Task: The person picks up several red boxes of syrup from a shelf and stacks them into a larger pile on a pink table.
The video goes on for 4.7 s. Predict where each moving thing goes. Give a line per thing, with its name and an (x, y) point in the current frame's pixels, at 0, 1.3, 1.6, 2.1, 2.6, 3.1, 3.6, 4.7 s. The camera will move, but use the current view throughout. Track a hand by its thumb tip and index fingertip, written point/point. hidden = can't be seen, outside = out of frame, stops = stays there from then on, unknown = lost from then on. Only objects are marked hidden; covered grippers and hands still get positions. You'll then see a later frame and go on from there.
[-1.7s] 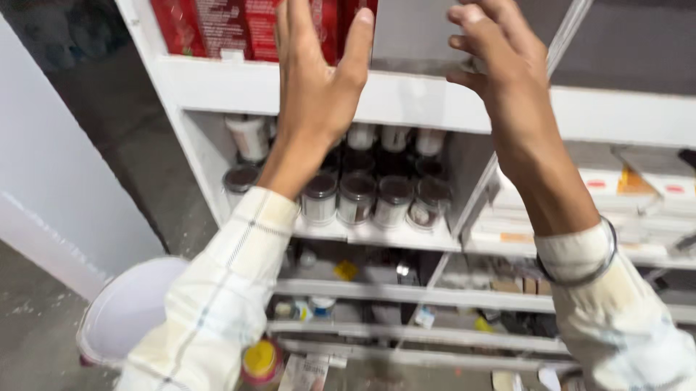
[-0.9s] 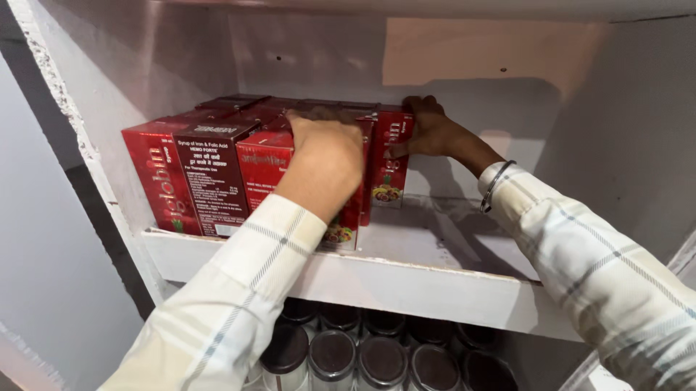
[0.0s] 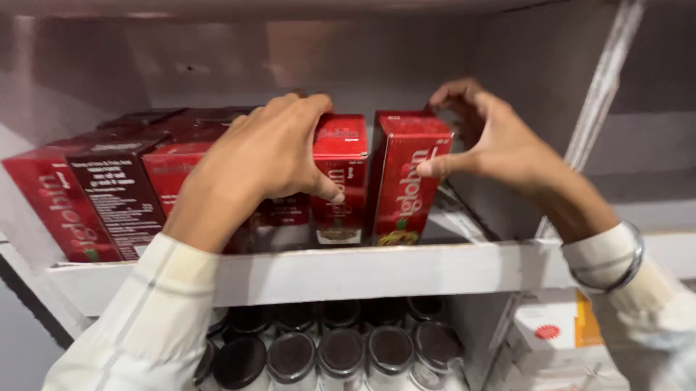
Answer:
red Iglobin syrup box: (408, 179) outside hidden hidden hidden hidden hidden hidden
right hand: (423, 172)/(433, 106) outside unknown

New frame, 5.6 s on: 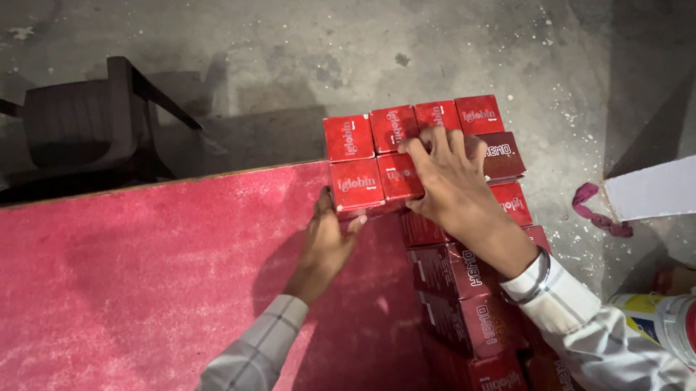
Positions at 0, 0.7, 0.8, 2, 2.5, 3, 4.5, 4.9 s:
red Iglobin syrup box: (357, 188) (336, 174) (336, 174) hidden hidden hidden hidden hidden
red Iglobin syrup box: (399, 179) (385, 163) (379, 164) hidden hidden hidden hidden hidden
left hand: (363, 218)/(340, 190) (321, 214)/(299, 168) (301, 199)/(261, 152) outside outside outside unknown
right hand: (413, 206)/(409, 147) (393, 191)/(394, 137) (401, 173)/(407, 127) unknown

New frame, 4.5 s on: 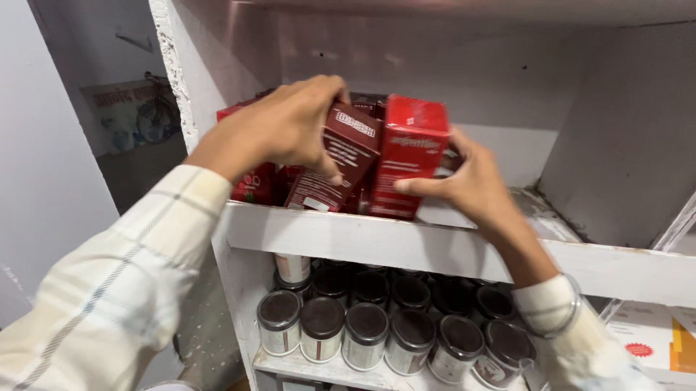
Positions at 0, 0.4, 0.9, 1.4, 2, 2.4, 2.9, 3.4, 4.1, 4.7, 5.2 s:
red Iglobin syrup box: (409, 157) (553, 158) (541, 170) (543, 165) (546, 165) (548, 167) (574, 173) outside outside hidden hidden
maroon Hemo Forte box: (337, 157) (483, 148) (480, 161) (480, 161) (480, 161) (484, 162) (501, 166) (602, 198) outside hidden hidden
maroon Hemo Forte box: hidden (406, 170) (406, 170) (415, 150) (445, 156) (442, 158) (451, 165) (494, 221) outside hidden hidden
left hand: (336, 187)/(337, 100) (485, 148)/(479, 68) (474, 161)/(464, 98) (423, 150)/(427, 91) (445, 154)/(440, 96) (464, 178)/(421, 110) (485, 202)/(459, 193) (566, 299)/(541, 273) outside unknown
right hand: (400, 189)/(419, 127) (540, 178)/(553, 125) (531, 191)/(541, 157) (533, 193)/(537, 160) (533, 194)/(540, 161) (531, 197)/(537, 164) (537, 210)/(539, 177) (647, 300)/(658, 264) outside unknown

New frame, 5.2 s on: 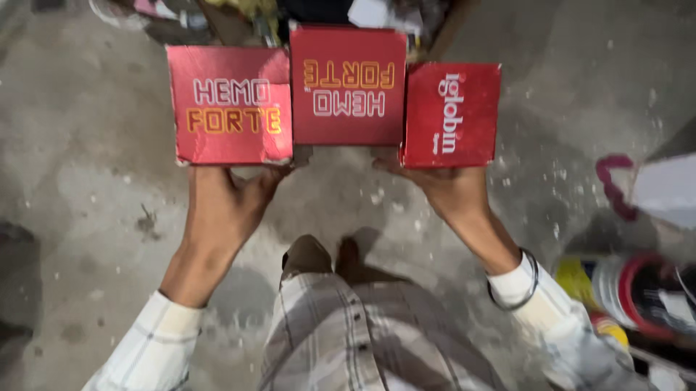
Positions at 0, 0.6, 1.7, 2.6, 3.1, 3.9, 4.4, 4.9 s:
red Iglobin syrup box: (450, 114) outside outside outside outside outside stops
maroon Hemo Forte box: (348, 87) outside outside outside outside outside stops
maroon Hemo Forte box: (231, 105) outside outside outside outside outside outside outside
left hand: (283, 161)/(271, 128) (285, 51)/(260, 16) outside outside outside (249, 5)/outside outside outside
right hand: (401, 159)/(411, 130) (359, 65)/(365, 29) (356, 19)/outside outside outside outside outside outside

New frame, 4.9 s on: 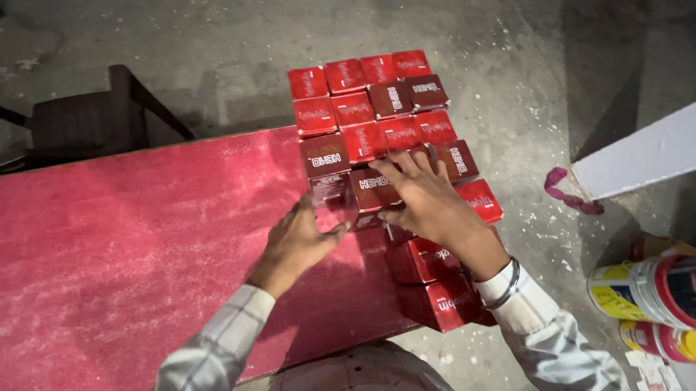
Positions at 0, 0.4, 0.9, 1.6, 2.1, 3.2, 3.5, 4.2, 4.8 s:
maroon Hemo Forte box: (326, 163) (326, 163) (326, 163) (332, 170) (336, 174) (486, 172) hidden hidden hidden
maroon Hemo Forte box: (373, 193) (371, 196) (376, 204) (383, 210) (383, 209) (515, 202) hidden hidden hidden
left hand: (341, 225)/(310, 197) (366, 230)/(355, 230) (366, 235)/(359, 233) (326, 215)/(308, 184) (319, 221)/(314, 199) (613, 247)/(583, 188) outside outside outside
right hand: (386, 219)/(375, 160) (384, 225)/(367, 170) (393, 232)/(370, 178) (411, 234)/(384, 187) (400, 237)/(388, 176) outside outside unknown

